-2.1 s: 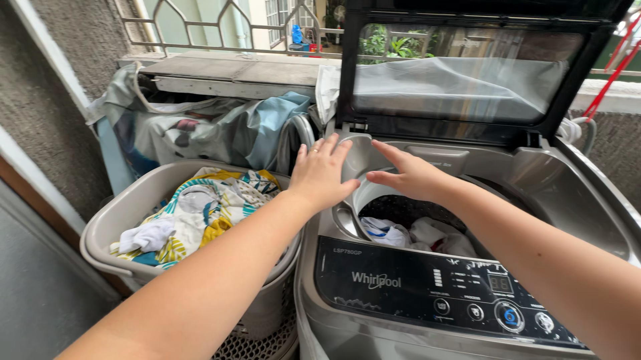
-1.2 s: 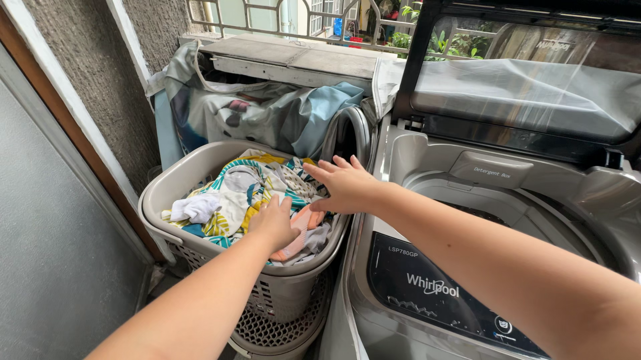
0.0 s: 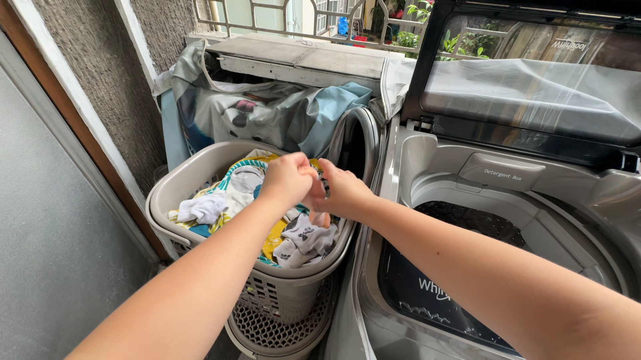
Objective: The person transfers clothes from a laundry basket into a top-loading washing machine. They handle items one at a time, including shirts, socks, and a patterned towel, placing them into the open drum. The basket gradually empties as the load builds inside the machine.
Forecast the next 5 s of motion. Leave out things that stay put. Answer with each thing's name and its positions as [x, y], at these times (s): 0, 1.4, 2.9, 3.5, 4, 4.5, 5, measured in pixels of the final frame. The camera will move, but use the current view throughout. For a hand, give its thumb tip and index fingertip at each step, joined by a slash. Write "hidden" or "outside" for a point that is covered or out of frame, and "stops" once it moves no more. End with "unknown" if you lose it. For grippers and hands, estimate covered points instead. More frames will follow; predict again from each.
peach sock: [317, 205] [479, 189] hidden hidden hidden hidden hidden
white sock with dark print: [311, 236] [311, 236] [311, 236] [311, 236] [312, 226] [311, 227] [307, 185]
left hand: [308, 171]/[307, 170] [449, 213]/[454, 194] [322, 213]/[312, 186] [312, 252]/[311, 221] [296, 239]/[298, 242] [298, 229]/[287, 229] [295, 166]/[291, 176]
right hand: [316, 208]/[322, 161] [493, 182]/[476, 166] [324, 211]/[314, 169] [316, 219]/[305, 185] [315, 222]/[307, 193] [318, 225]/[309, 200] [307, 193]/[311, 164]

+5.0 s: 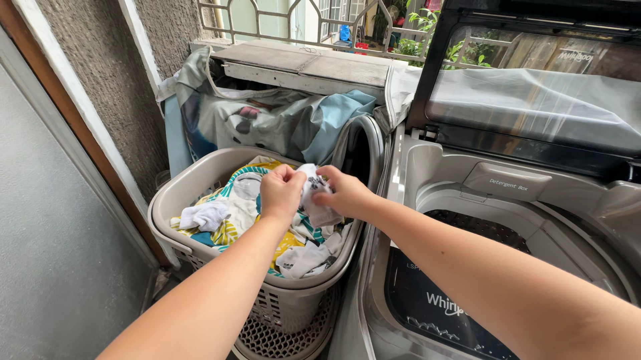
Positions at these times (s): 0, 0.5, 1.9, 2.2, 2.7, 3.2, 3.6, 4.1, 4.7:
white sock with dark print: [317, 195] [357, 161] [449, 251] stops
light gray sock: [302, 260] [302, 260] [302, 260] [302, 260] [302, 260] [302, 260] [302, 260] [317, 250] [312, 223]
left hand: [302, 174]/[299, 184] [337, 150]/[332, 136] [459, 226]/[458, 194] [448, 211]/[446, 180] [373, 191]/[367, 163] [317, 228]/[315, 204] [302, 260]/[300, 240] [297, 259]/[299, 252] [297, 220]/[302, 212]
right hand: [315, 201]/[318, 172] [363, 161]/[358, 142] [470, 230]/[467, 198] [450, 208]/[445, 175] [381, 196]/[377, 162] [341, 222]/[328, 196] [327, 233]/[316, 210] [325, 232]/[317, 215] [329, 235]/[309, 190]

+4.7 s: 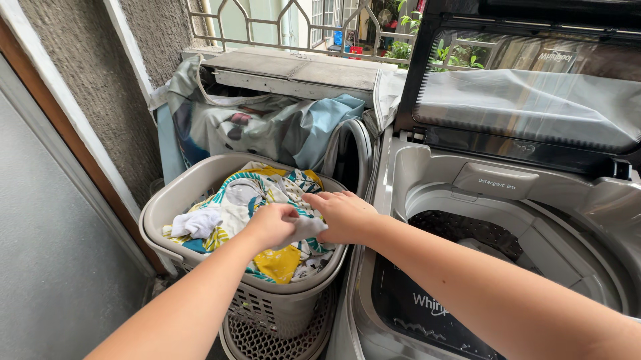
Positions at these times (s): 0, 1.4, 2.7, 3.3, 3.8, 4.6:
light gray sock: [302, 229] [452, 180] hidden hidden hidden hidden
left hand: [293, 226]/[297, 218] [419, 168]/[422, 152] [446, 227]/[455, 202] [393, 188]/[400, 172] [312, 190]/[318, 173] [218, 231]/[219, 211]
right hand: [323, 240]/[303, 195] [448, 164]/[441, 147] [476, 249]/[474, 201] [396, 205]/[397, 160] [329, 206]/[326, 160] [264, 229]/[259, 184]

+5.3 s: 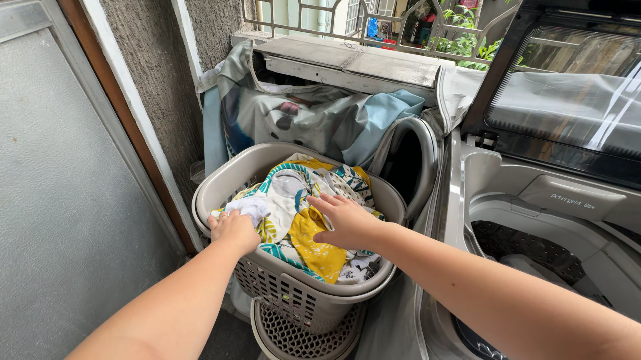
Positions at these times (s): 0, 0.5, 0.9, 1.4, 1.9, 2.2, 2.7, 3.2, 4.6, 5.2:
plain white sock: [247, 208] [300, 183] [365, 175] [443, 173] [532, 191] [583, 213] [569, 250] [556, 277] stops
gray and black sock: hidden hidden hidden hidden hidden hidden hidden hidden [365, 264] [394, 232]
left hand: [251, 237]/[246, 228] [283, 187]/[283, 184] [344, 170]/[348, 168] [421, 166]/[427, 163] [497, 188]/[510, 184] [534, 218]/[553, 204] [540, 247]/[559, 223] [471, 185]/[473, 175] [353, 276]/[353, 276] [393, 211]/[388, 210]
right hand: [316, 242]/[309, 197] [323, 230]/[321, 183] [362, 198]/[379, 145] [430, 185]/[434, 163] [511, 202]/[514, 177] [555, 218]/[557, 196] [557, 273]/[567, 210] [515, 240]/[523, 193] [414, 245]/[405, 222] [413, 247]/[414, 188]

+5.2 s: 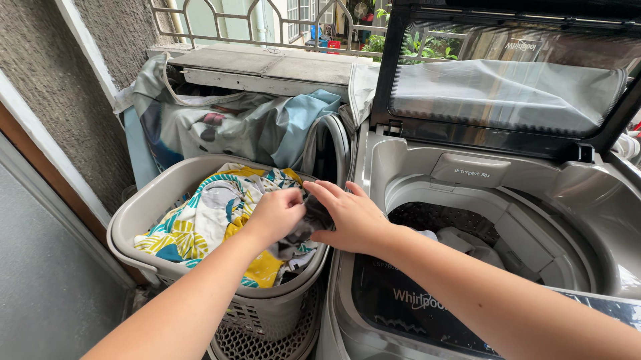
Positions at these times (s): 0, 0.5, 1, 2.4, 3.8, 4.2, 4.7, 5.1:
gray and black sock: [306, 226] [339, 185] [413, 168] hidden hidden hidden hidden hidden
yellow and teal leaf-patterned cloth: [222, 213] [222, 213] [222, 213] [222, 213] [221, 214] [209, 207] [248, 214] [250, 215]
left hand: [301, 206]/[298, 206] [325, 208]/[322, 190] [385, 179]/[380, 162] [324, 195]/[324, 184] [272, 168]/[275, 172] [342, 153]/[346, 157] [223, 196]/[177, 173] [212, 147]/[202, 147]
right hand: [313, 238]/[306, 182] [348, 179]/[352, 165] [430, 160]/[437, 150] [427, 219]/[424, 192] [330, 217]/[325, 188] [307, 187]/[300, 184] [333, 180]/[325, 181] [323, 225]/[317, 194]

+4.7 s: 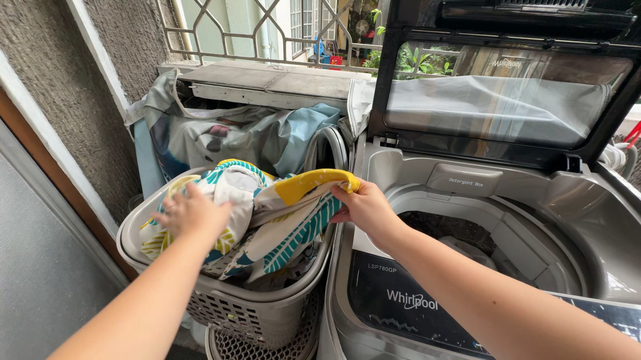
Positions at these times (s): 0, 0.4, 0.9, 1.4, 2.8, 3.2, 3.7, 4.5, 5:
yellow and teal leaf-patterned cloth: [255, 218] [257, 219] [314, 192] [351, 173] [349, 211] [357, 206] [367, 198] [357, 218] [379, 232]
left hand: [232, 202]/[190, 181] [224, 156]/[214, 157] [378, 98]/[369, 90] [382, 191]/[354, 100] [390, 180]/[400, 146] [401, 198]/[400, 137] [366, 215]/[352, 151] [367, 199]/[377, 186] [407, 194]/[416, 177]
right hand: [334, 186]/[327, 187] [325, 228]/[320, 200] [335, 177]/[375, 126] [418, 147]/[414, 139] [389, 212]/[407, 115] [415, 190]/[414, 152] [471, 171]/[478, 136] [461, 259]/[460, 210] [416, 219]/[420, 150]

